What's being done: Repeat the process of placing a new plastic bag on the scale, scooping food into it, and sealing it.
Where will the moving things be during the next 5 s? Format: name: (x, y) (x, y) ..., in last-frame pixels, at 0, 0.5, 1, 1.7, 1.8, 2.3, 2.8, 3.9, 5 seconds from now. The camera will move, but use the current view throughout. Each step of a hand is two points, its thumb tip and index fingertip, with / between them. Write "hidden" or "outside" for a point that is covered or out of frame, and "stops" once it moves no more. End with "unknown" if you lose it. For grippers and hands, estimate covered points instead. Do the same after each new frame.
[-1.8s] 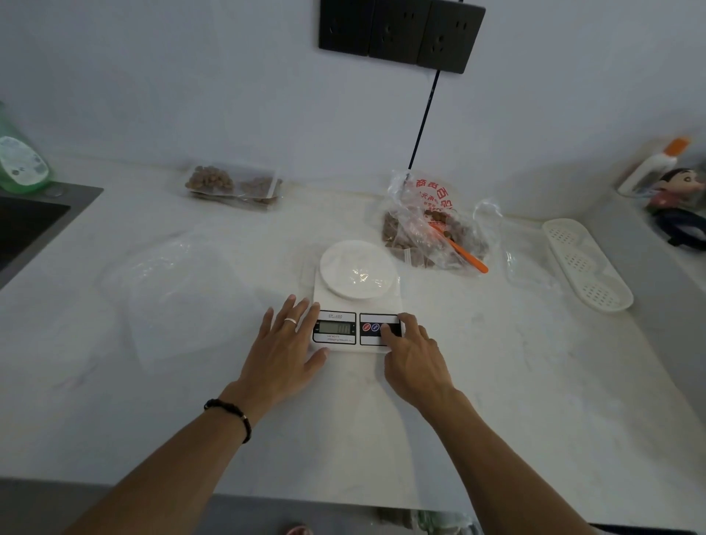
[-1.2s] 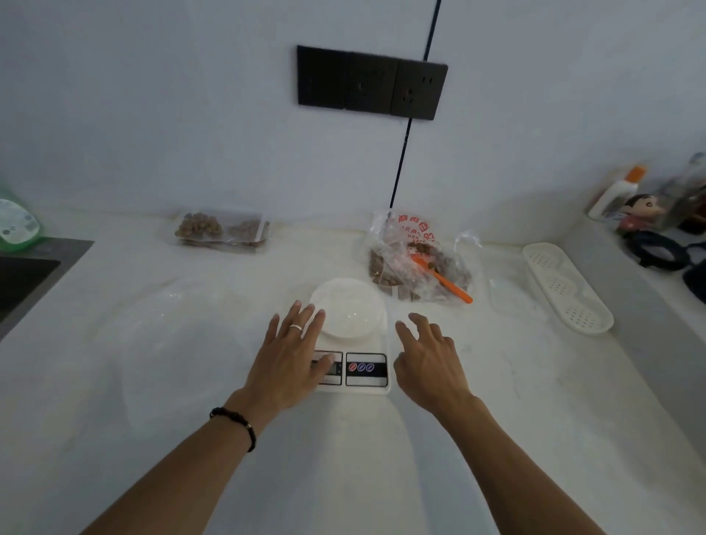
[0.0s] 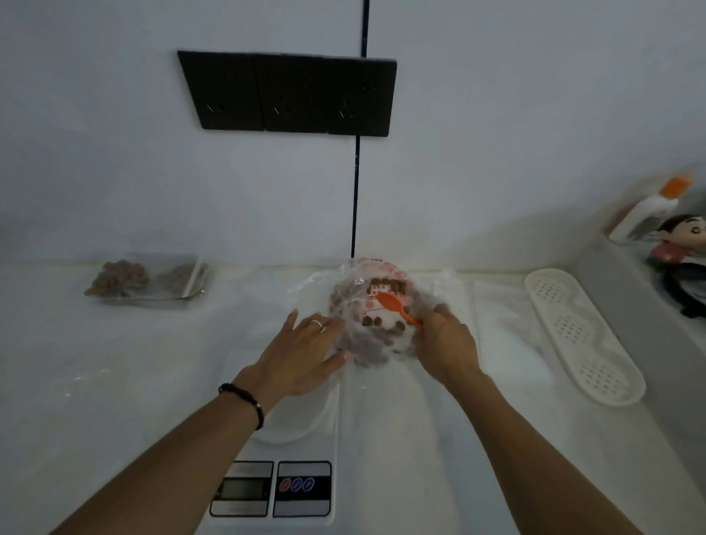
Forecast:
orange plastic spoon: (413, 320) (376, 375) (366, 359) (374, 348) (374, 347) (379, 341) (426, 319) (403, 333) (397, 297)
small clear zip bag: (300, 406) (302, 407) (293, 395) (304, 383) (305, 382) (307, 374) (319, 361) (310, 366) (301, 345)
left hand: (349, 350)/(343, 319) (326, 380)/(332, 332) (319, 340)/(340, 338) (347, 430)/(354, 316) (348, 423)/(356, 320) (348, 399)/(352, 325) (367, 394)/(380, 318) (359, 391)/(349, 321) (362, 343)/(337, 291)
right hand: (426, 331)/(417, 306) (358, 400)/(353, 398) (342, 371)/(340, 391) (349, 358)/(351, 374) (347, 355)/(352, 375) (350, 356)/(358, 365) (432, 319)/(426, 314) (418, 336)/(400, 337) (423, 297)/(393, 294)

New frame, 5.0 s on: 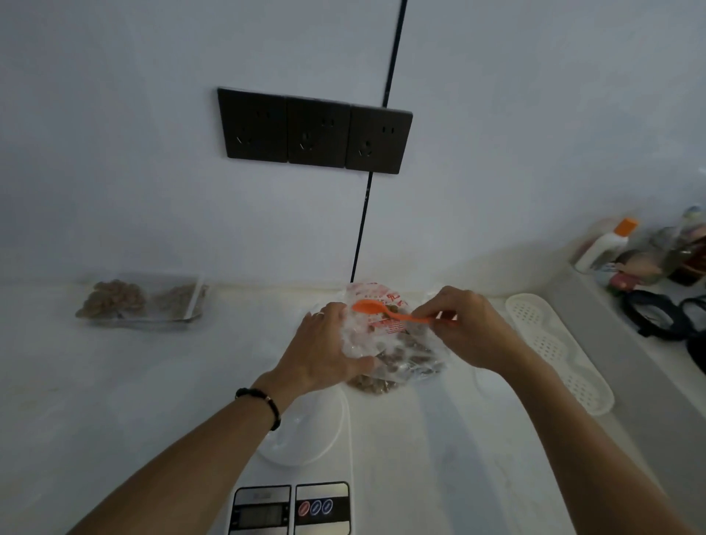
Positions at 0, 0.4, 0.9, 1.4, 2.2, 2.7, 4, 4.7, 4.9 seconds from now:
orange plastic spoon: (410, 319) (406, 314) (446, 299) (422, 340) (434, 327) (412, 328) (401, 343) (411, 319) (409, 316)
small clear zip bag: (320, 366) (325, 361) (346, 352) (339, 353) (330, 362) (328, 361) (320, 360) (328, 359) (329, 359)
left hand: (385, 362)/(352, 313) (391, 366)/(354, 319) (401, 361)/(376, 311) (393, 356)/(368, 304) (384, 363)/(360, 314) (392, 351)/(366, 302) (372, 365)/(349, 314) (397, 344)/(363, 293) (396, 348)/(363, 293)
right hand: (436, 319)/(409, 316) (409, 325)/(403, 312) (457, 309)/(448, 300) (427, 339)/(416, 344) (454, 338)/(432, 329) (438, 328)/(407, 323) (417, 357)/(401, 346) (433, 313)/(401, 310) (434, 313)/(398, 307)

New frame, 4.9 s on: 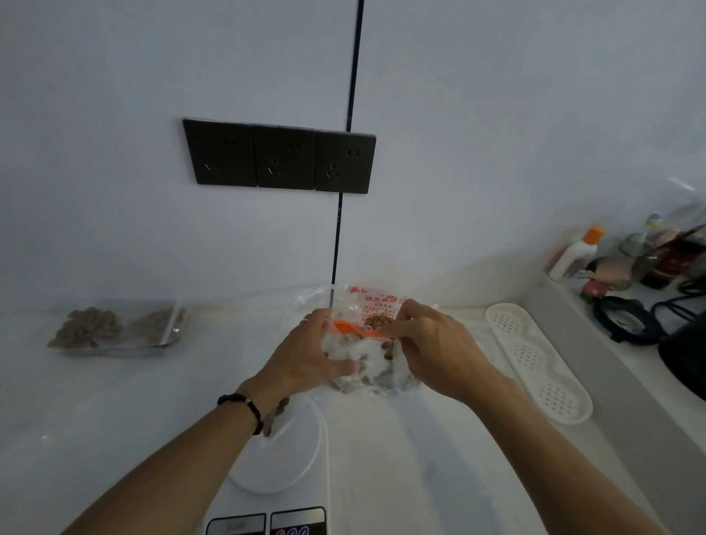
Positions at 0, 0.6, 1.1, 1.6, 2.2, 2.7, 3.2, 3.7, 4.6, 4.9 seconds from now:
orange plastic spoon: (378, 334) (390, 374) (366, 349) (392, 335) (360, 345) (403, 337) (374, 337) (400, 353) (428, 458) (425, 462)
small clear zip bag: (301, 381) (287, 379) (283, 380) (290, 377) (286, 376) (302, 373) (301, 381) (297, 386) (288, 406) (293, 412)
left hand: (366, 366)/(337, 312) (343, 370)/(318, 322) (339, 372)/(314, 323) (347, 369)/(323, 319) (340, 368)/(316, 320) (358, 363)/(331, 318) (363, 359)/(333, 307) (355, 393)/(339, 325) (354, 462)/(353, 375) (347, 470)/(354, 385)
right hand: (403, 330)/(368, 325) (400, 371)/(397, 381) (377, 363)/(362, 353) (403, 348)/(389, 338) (372, 354)/(358, 349) (422, 347)/(403, 337) (399, 331)/(369, 327) (407, 353)/(396, 357) (450, 476)/(439, 463) (438, 456)/(433, 447)

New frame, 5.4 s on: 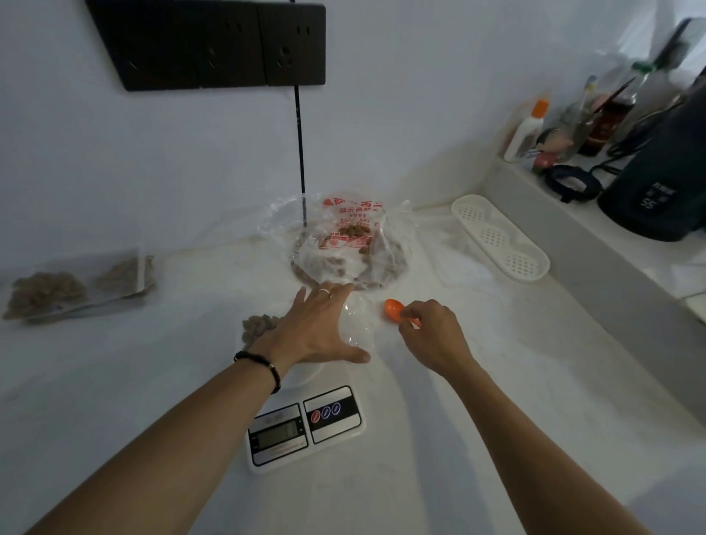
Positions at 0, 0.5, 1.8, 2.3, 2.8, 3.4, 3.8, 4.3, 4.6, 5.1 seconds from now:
small clear zip bag: (303, 329) (310, 331) (310, 331) (279, 308) (236, 293) (210, 278) (202, 254) (201, 261) (201, 283) (184, 278)
left hand: (371, 353)/(352, 281) (272, 402)/(257, 342) (324, 330)/(305, 285) (322, 275)/(305, 244) (219, 225)/(220, 230) (117, 180)/(124, 188) (131, 183)/(141, 193) (130, 203)/(136, 209) (123, 208)/(130, 215) (121, 239)/(131, 255)
right hand: (405, 319)/(400, 312) (349, 382)/(356, 340) (366, 318)/(386, 299) (350, 288)/(335, 285) (244, 242)/(246, 250) (164, 178)/(166, 189) (175, 170)/(178, 186) (165, 193)/(172, 207) (157, 199)/(155, 213) (162, 217)/(161, 227)

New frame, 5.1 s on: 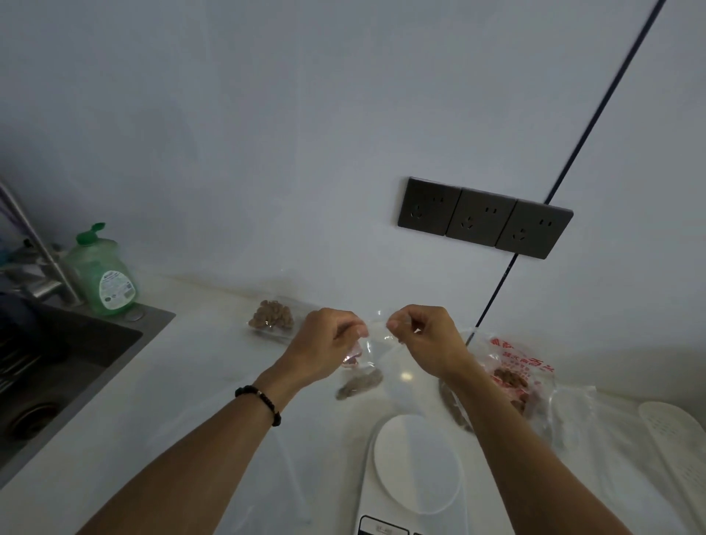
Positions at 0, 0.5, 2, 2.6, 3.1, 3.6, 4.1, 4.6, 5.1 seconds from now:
small clear zip bag: (364, 357) (316, 335) (299, 325) (299, 318) stops
small clear zip bag: (616, 458) (616, 458) (616, 458) (616, 458) (616, 458) (600, 454) (638, 460) (641, 423) (489, 428)
left hand: (361, 327)/(363, 341) (275, 291)/(286, 296) (292, 329)/(286, 310) (465, 391)/(454, 354) (617, 517)/(609, 467) (638, 504)/(619, 465) (668, 485)/(635, 450) (656, 456)/(628, 412) (450, 437)/(427, 405)
right hand: (389, 322)/(392, 334) (341, 352)/(342, 354) (320, 329)/(333, 298) (509, 368)/(524, 334) (648, 481)/(664, 462) (668, 488)/(663, 472) outside/(696, 481) (694, 460)/(690, 449) (550, 448)/(561, 451)

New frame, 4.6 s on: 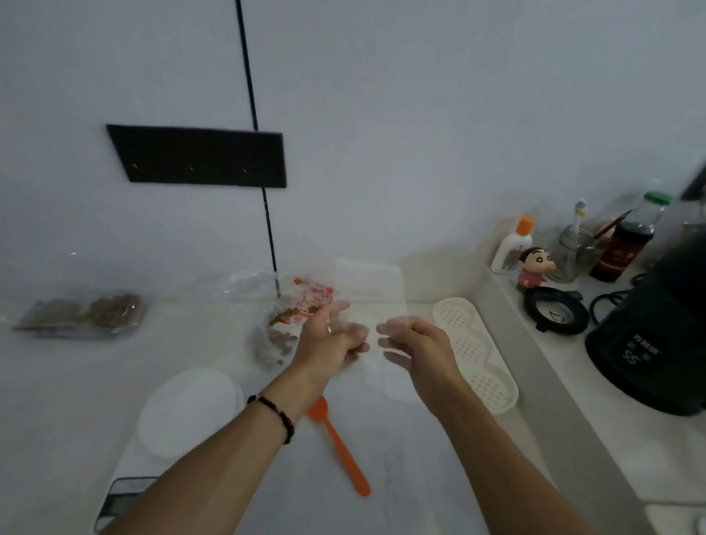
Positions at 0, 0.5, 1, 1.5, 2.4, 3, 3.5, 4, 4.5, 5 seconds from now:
small clear zip bag: (372, 314) (224, 358) (184, 407) (199, 407) (199, 407) (199, 407) (199, 407) (199, 407) (208, 392) (198, 378)
left hand: (364, 337)/(352, 308) (170, 376)/(156, 353) (129, 395)/(120, 371) (131, 397)/(124, 367) outside/(84, 520) outside/(85, 518) (124, 528)/(116, 478) (185, 429)/(183, 379) (213, 388)/(221, 343) (217, 320)/(213, 337)
right hand: (389, 331)/(387, 323) (276, 358)/(277, 357) (238, 403)/(236, 416) (247, 394)/(268, 376) (213, 518)/(193, 497) (205, 514)/(196, 487) (222, 477)/(215, 436) (255, 416)/(268, 395) (242, 390)/(244, 381) (240, 352)/(232, 350)

